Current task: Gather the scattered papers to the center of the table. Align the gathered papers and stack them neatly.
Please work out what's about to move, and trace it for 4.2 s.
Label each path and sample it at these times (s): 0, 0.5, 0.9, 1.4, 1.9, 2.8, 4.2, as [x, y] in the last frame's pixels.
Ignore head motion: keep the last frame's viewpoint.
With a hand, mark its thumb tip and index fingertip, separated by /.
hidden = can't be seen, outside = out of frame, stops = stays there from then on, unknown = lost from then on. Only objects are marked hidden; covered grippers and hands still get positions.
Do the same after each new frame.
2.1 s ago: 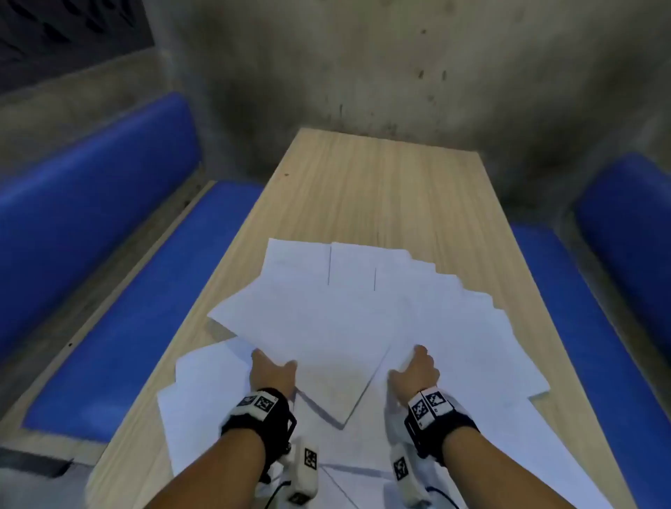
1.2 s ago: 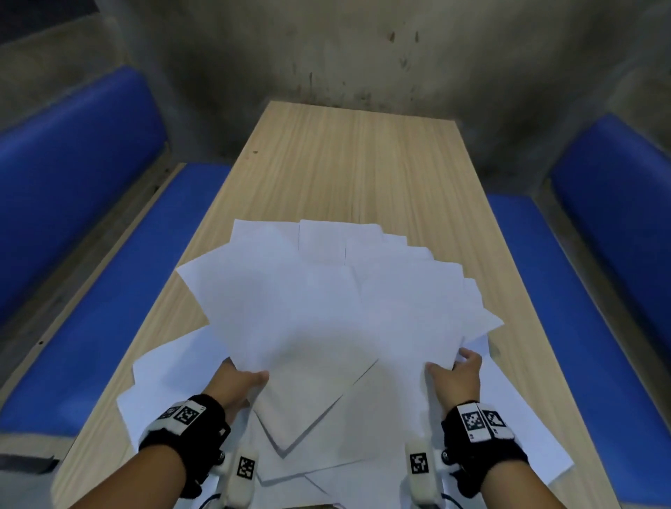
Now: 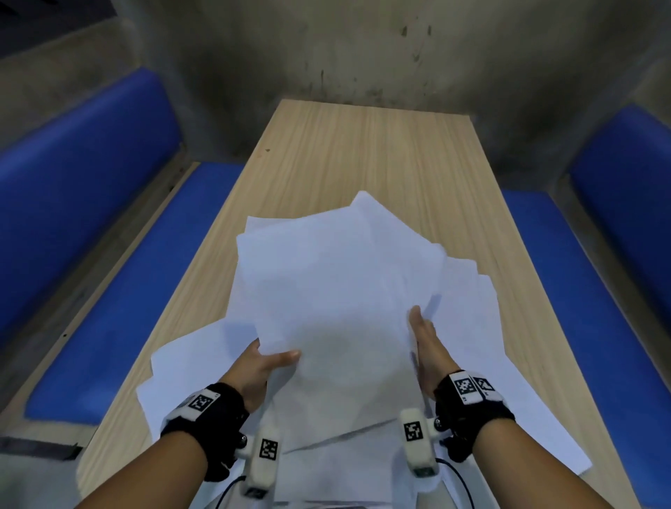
stack of white paper sheets: [335, 336] [346, 352] [406, 364] [401, 373] [412, 367] [414, 370] [374, 332]
left hand: [303, 357]/[303, 337] [305, 336]/[305, 318] [259, 353]/[238, 324] [241, 381]/[218, 338] [294, 357]/[271, 347] [343, 367]/[335, 370] [332, 332]/[319, 312]
right hand: [409, 300]/[410, 309] [399, 335]/[403, 328] [460, 354]/[462, 348] [451, 362]/[455, 353] [462, 358]/[470, 348] [462, 375]/[471, 366] [418, 324]/[420, 306]

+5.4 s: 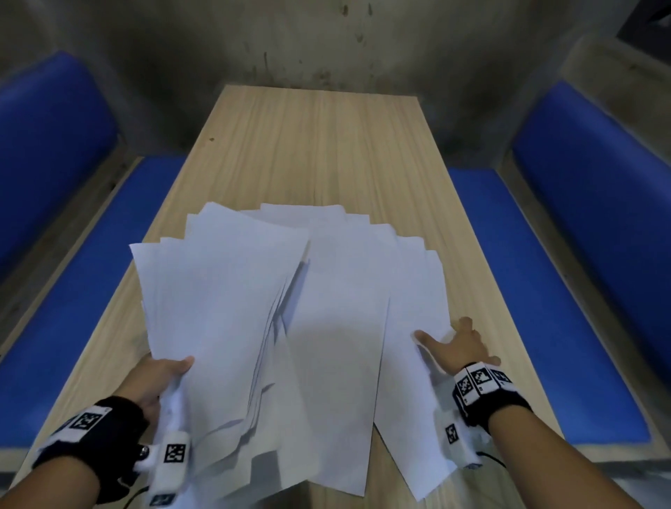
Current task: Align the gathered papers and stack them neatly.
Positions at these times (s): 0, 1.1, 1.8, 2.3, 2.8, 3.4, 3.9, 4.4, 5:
stack of white paper sheets: [252, 336] [316, 326] [326, 305] [329, 306] [398, 305] [354, 295] [350, 297] [358, 303] [335, 301]
left hand: [194, 361]/[195, 350] [232, 355]/[231, 346] [256, 329]/[261, 328] [234, 280]/[275, 295] [223, 294]/[200, 291] [230, 302]/[214, 268] [258, 277]/[254, 281] [224, 297]/[219, 297] [250, 265]/[246, 283]
right hand: [416, 334]/[455, 324] [428, 339]/[428, 322] [391, 321]/[383, 301] [378, 322]/[376, 299] [431, 320]/[432, 306] [397, 312]/[402, 306] [394, 315]/[397, 305] [395, 309]/[400, 296] [373, 298]/[383, 284]

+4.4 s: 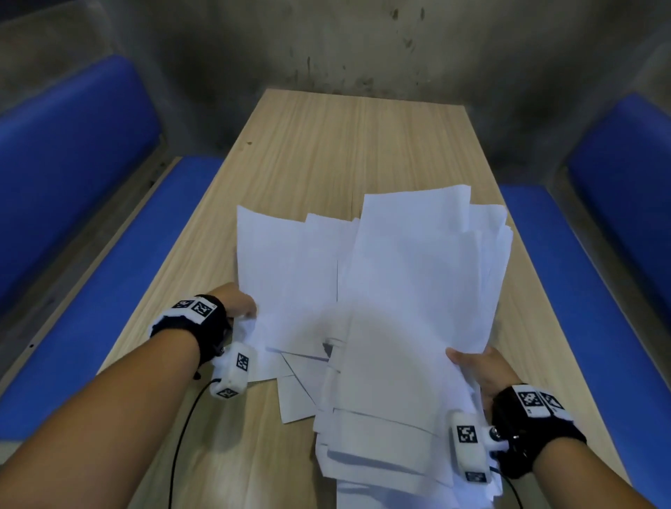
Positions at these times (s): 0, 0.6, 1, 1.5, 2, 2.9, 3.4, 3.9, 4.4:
stack of white paper sheets: [398, 336] [371, 330] [380, 336] [407, 322] [356, 309] [370, 332] [391, 335] [374, 327] [299, 356]
left hand: [252, 316]/[247, 315] [282, 283]/[276, 301] [300, 305]/[275, 286] [234, 316]/[226, 309] [238, 318]/[233, 309] [294, 330]/[293, 344] [316, 315]/[296, 304] [334, 348]/[334, 333] [276, 365]/[233, 353]
right hand: [441, 347]/[446, 331] [415, 332]/[426, 315] [422, 349]/[429, 334] [477, 372]/[473, 359] [444, 353]/[442, 337] [418, 346]/[424, 337] [438, 366]/[438, 345] [414, 337]/[418, 314] [352, 335]/[366, 306]

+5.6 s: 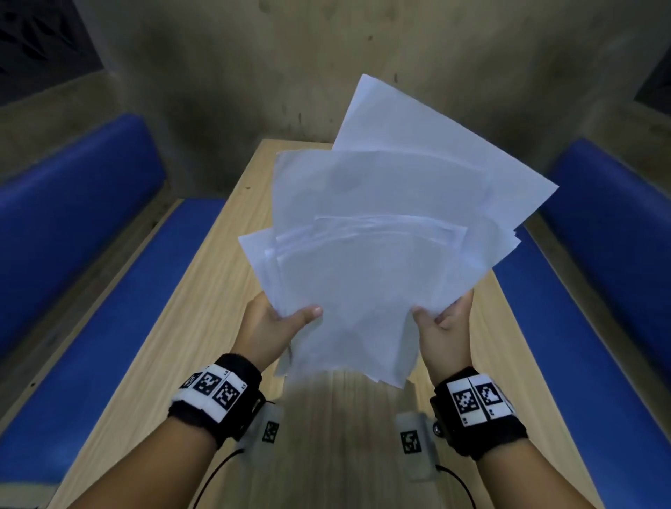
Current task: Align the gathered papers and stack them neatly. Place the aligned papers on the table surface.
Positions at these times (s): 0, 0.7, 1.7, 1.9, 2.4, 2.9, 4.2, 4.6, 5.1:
stack of white paper sheets: [372, 257] [362, 275] [370, 297] [373, 298] [371, 328] [349, 304] [339, 334] [342, 335] [345, 328]
left hand: [317, 309]/[310, 285] [305, 313]/[299, 301] [323, 299]/[313, 260] [373, 252]/[308, 133] [392, 284]/[403, 232] [281, 244]/[292, 232] [248, 317]/[257, 296] [241, 321]/[254, 298] [242, 326]/[247, 307]
right hand: [417, 307]/[445, 267] [403, 300]/[412, 279] [408, 324]/[416, 302] [408, 324]/[413, 309] [406, 330]/[407, 315] [432, 335]/[437, 316] [430, 334]/[426, 298] [434, 330]/[435, 297] [443, 328]/[440, 310]

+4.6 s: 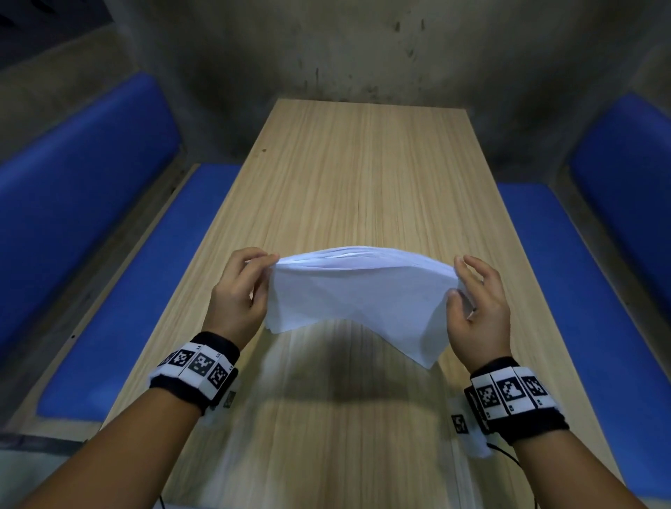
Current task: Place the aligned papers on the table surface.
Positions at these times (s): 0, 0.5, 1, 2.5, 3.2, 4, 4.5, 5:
stack of white paper sheets: [362, 294] [364, 288] [364, 307] [380, 227] [374, 280] [374, 273] [369, 270] [419, 301]
left hand: [263, 278]/[274, 256] [264, 283]/[268, 265] [273, 301]/[277, 285] [306, 236]/[308, 206] [301, 225]/[317, 196] [311, 283]/[306, 256] [314, 303]/[306, 282] [371, 313]/[368, 307]
right hand: [457, 291]/[459, 258] [465, 290]/[463, 272] [450, 306]/[459, 286] [451, 238]/[449, 212] [454, 238]/[450, 208] [431, 287]/[434, 256] [415, 320]/[415, 314] [476, 327]/[472, 316]

